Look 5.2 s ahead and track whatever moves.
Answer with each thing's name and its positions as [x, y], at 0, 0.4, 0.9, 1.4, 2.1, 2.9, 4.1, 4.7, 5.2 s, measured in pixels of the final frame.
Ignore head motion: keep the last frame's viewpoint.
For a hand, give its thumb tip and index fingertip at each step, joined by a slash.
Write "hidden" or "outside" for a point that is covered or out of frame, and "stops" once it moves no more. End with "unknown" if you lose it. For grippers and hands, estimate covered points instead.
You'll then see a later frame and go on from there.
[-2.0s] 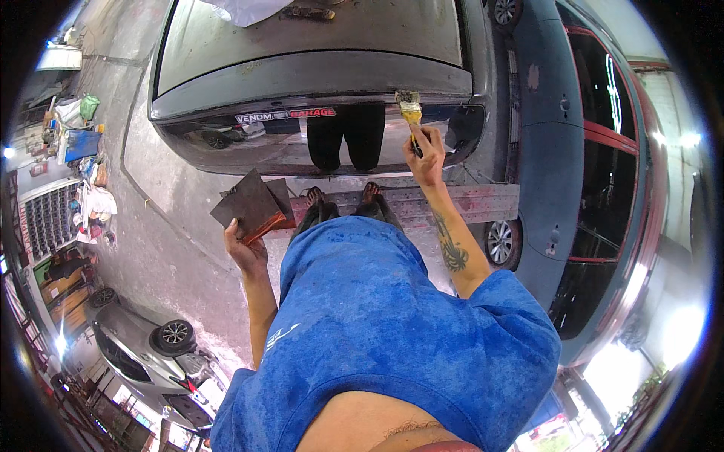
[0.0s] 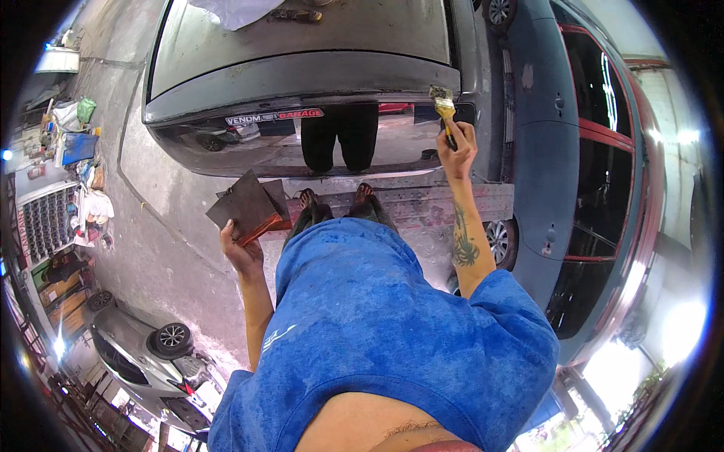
yellow-handled paintbrush: [446, 111] [422, 106] [388, 101] [332, 101] [256, 104] [226, 105] [241, 34] outside outside
dark steel scraper with orange grip: [243, 208] [245, 206] [244, 209] [215, 205] [194, 217] [184, 225] [180, 224] [189, 240] [198, 223]
silver steel scraper with orange grip: [273, 203] [276, 201] [275, 201] [244, 193] [215, 200] [200, 207] [195, 208] [200, 204] [206, 199]
left hand: [226, 223]/[232, 213] [231, 222]/[235, 214] [229, 224]/[229, 221] [203, 219]/[204, 215] [185, 230]/[186, 231] [177, 239]/[177, 235] [175, 239]/[175, 234] [184, 255]/[183, 249] [192, 240]/[191, 231]
right hand: [445, 132]/[448, 119] [424, 128]/[426, 114] [393, 123]/[394, 108] [343, 122]/[342, 107] [275, 120]/[269, 107] [247, 119]/[240, 106] [265, 46]/[259, 33] outside [306, 8]/outside

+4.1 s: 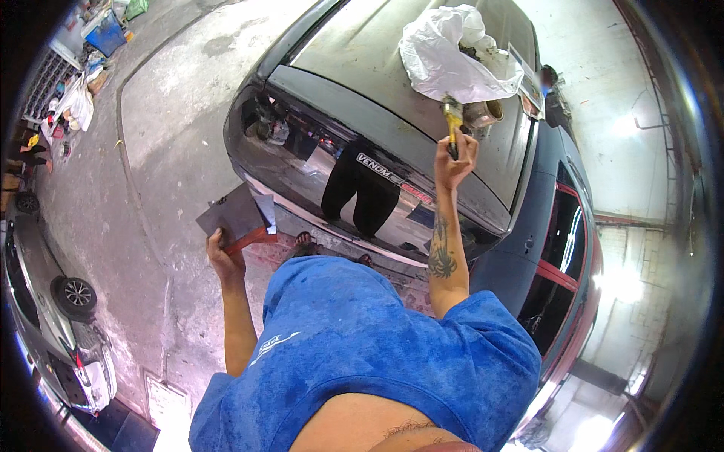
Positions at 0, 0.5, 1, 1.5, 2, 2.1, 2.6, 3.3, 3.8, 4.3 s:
yellow-handled paintbrush: [452, 120] [499, 114] [482, 118] [461, 123] stops
dark steel scraper with orange grip: [233, 219] [238, 244] [282, 238] [343, 203] [370, 200] [371, 201] [409, 193] [442, 186] [440, 183] [431, 188]
silver steel scraper with orange grip: [264, 214] [287, 217] [314, 222] hidden hidden hidden hidden [478, 190] [480, 219] [449, 236]
left hand: [217, 233]/[219, 225] [221, 256]/[222, 249] [262, 252]/[262, 240] [318, 202]/[317, 193] [350, 200]/[349, 191] [350, 201]/[350, 191] [387, 194]/[388, 184] [421, 182]/[424, 177] [426, 191]/[431, 179] [429, 213]/[418, 200]
right hand: [451, 140]/[458, 129] [499, 102]/[503, 103] [465, 121]/[471, 119] [420, 176]/[423, 166] [401, 223]/[397, 216] [399, 232]/[394, 226] [445, 218]/[418, 198] [469, 202]/[461, 195] [500, 222]/[496, 218] [463, 226]/[462, 219]

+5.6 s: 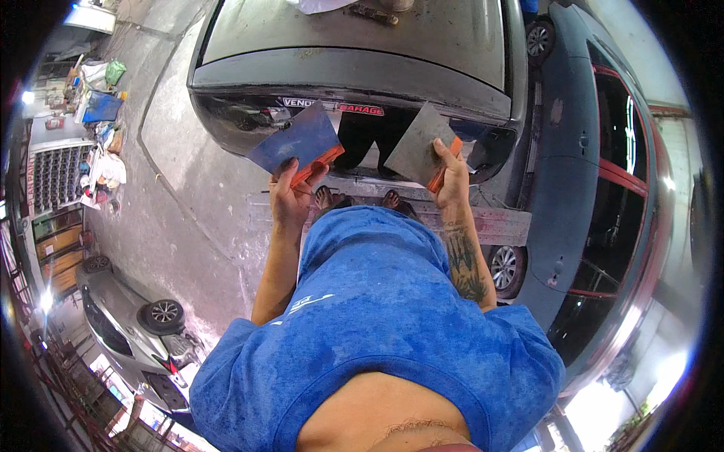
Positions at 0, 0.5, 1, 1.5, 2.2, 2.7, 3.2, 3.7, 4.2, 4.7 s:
dark steel scraper with orange grip: [297, 146] [315, 140] [278, 156] [286, 182] [288, 183] [287, 187] [303, 179] [302, 183] [323, 170] [315, 171]
silver steel scraper with orange grip: [423, 149] [424, 150] [488, 128] [442, 101] [486, 115] [442, 99] [496, 128] [491, 131] [487, 130] [449, 112]
left hand: [292, 162]/[294, 149] [304, 156]/[306, 143] [273, 174]/[274, 161] [279, 200]/[278, 186] [282, 201]/[281, 187] [279, 205]/[281, 194] [290, 197]/[296, 188] [291, 201]/[295, 189] [307, 186]/[315, 176] [304, 189]/[305, 175]
right hand: [438, 140]/[434, 134] [439, 144]/[435, 138] [497, 124]/[502, 122] [453, 99]/[456, 95] [491, 109]/[494, 106] [453, 93]/[456, 93] [500, 122]/[503, 118] [499, 126]/[501, 122] [489, 121]/[493, 118] [463, 112]/[465, 109]

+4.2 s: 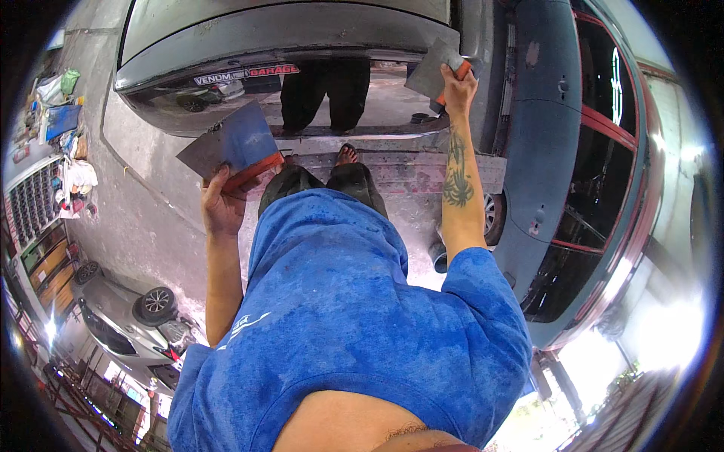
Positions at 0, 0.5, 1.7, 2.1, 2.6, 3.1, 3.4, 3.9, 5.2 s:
dark steel scraper with orange grip: [232, 149] [221, 154] [217, 161] [221, 160] [228, 157] [221, 167] [216, 164] [214, 170] [210, 175]
silver steel scraper with orange grip: [436, 71] [385, 55] [396, 58] [409, 63] [396, 50] [389, 54] [369, 56] [352, 52] [340, 51]
left hand: [217, 171]/[225, 157] [212, 176]/[212, 160] [210, 182]/[211, 169] [214, 180]/[217, 170] [218, 179]/[219, 165] [215, 187]/[212, 176] [210, 187]/[207, 175] [211, 191]/[206, 179] [206, 197]/[201, 186]
right hand: [438, 61]/[442, 58] [402, 53]/[406, 49] [399, 51]/[399, 46] [415, 55]/[418, 48] [409, 47]/[409, 41] [381, 42]/[381, 39] [371, 46]/[374, 40] [356, 41]/[363, 42] [343, 41]/[351, 35]

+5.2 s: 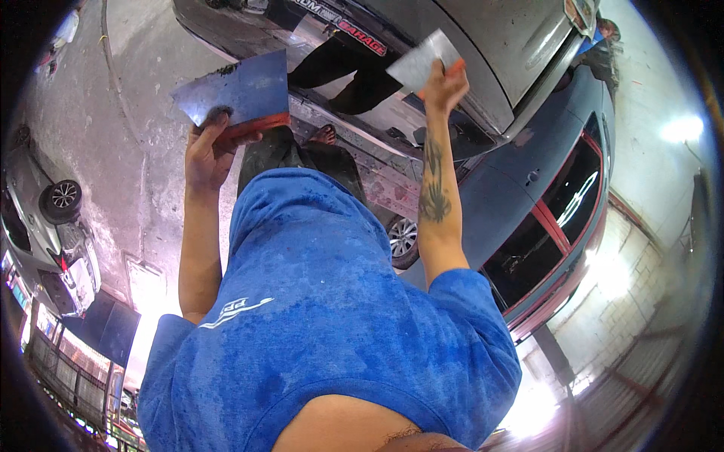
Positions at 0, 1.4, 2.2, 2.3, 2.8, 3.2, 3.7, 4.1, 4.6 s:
dark steel scraper with orange grip: [238, 96] [164, 83] [144, 81] [146, 79] [139, 89] [132, 100] [135, 99] [138, 104] [140, 113]
silver steel scraper with orange grip: [425, 63] outside outside outside outside outside outside outside outside
left hand: [218, 120]/[219, 103] [151, 103]/[155, 91] [133, 99]/[139, 87] [134, 98]/[139, 85] [130, 107]/[135, 96] [126, 115]/[130, 104] [128, 114]/[135, 103] [132, 117]/[137, 107] [135, 128]/[140, 117]
right hand: [436, 59]/[444, 59] outside outside outside outside outside outside outside outside

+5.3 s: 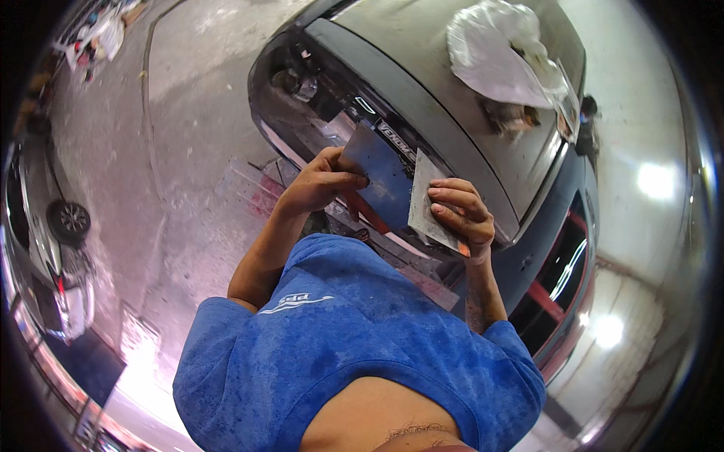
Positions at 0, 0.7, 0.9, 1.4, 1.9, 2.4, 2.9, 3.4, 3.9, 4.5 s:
dark steel scraper with orange grip: [376, 181] [477, 281] [480, 282] [487, 281] [475, 215] [447, 199] [505, 113] [381, 130] [397, 196] [375, 184]
silver steel scraper with orange grip: [433, 206] [519, 243] [512, 241] [498, 262] [494, 257] [465, 224] [510, 144] [536, 71] [513, 160] [495, 236]
left hand: [359, 182]/[367, 169] [467, 272]/[468, 266] [472, 275]/[470, 269] [478, 272]/[480, 265] [461, 214]/[468, 207] [443, 222]/[451, 206] [497, 134]/[501, 125] [369, 128]/[373, 120] [378, 186]/[384, 180] [354, 179]/[363, 177]
right hand: [428, 234]/[428, 210] [518, 228]/[499, 203] [514, 232]/[492, 201] [499, 244]/[482, 221] [504, 257]/[497, 241] [485, 225]/[481, 223] [531, 144]/[526, 133] [549, 66]/[548, 65] [519, 169]/[518, 168] [504, 237]/[503, 240]

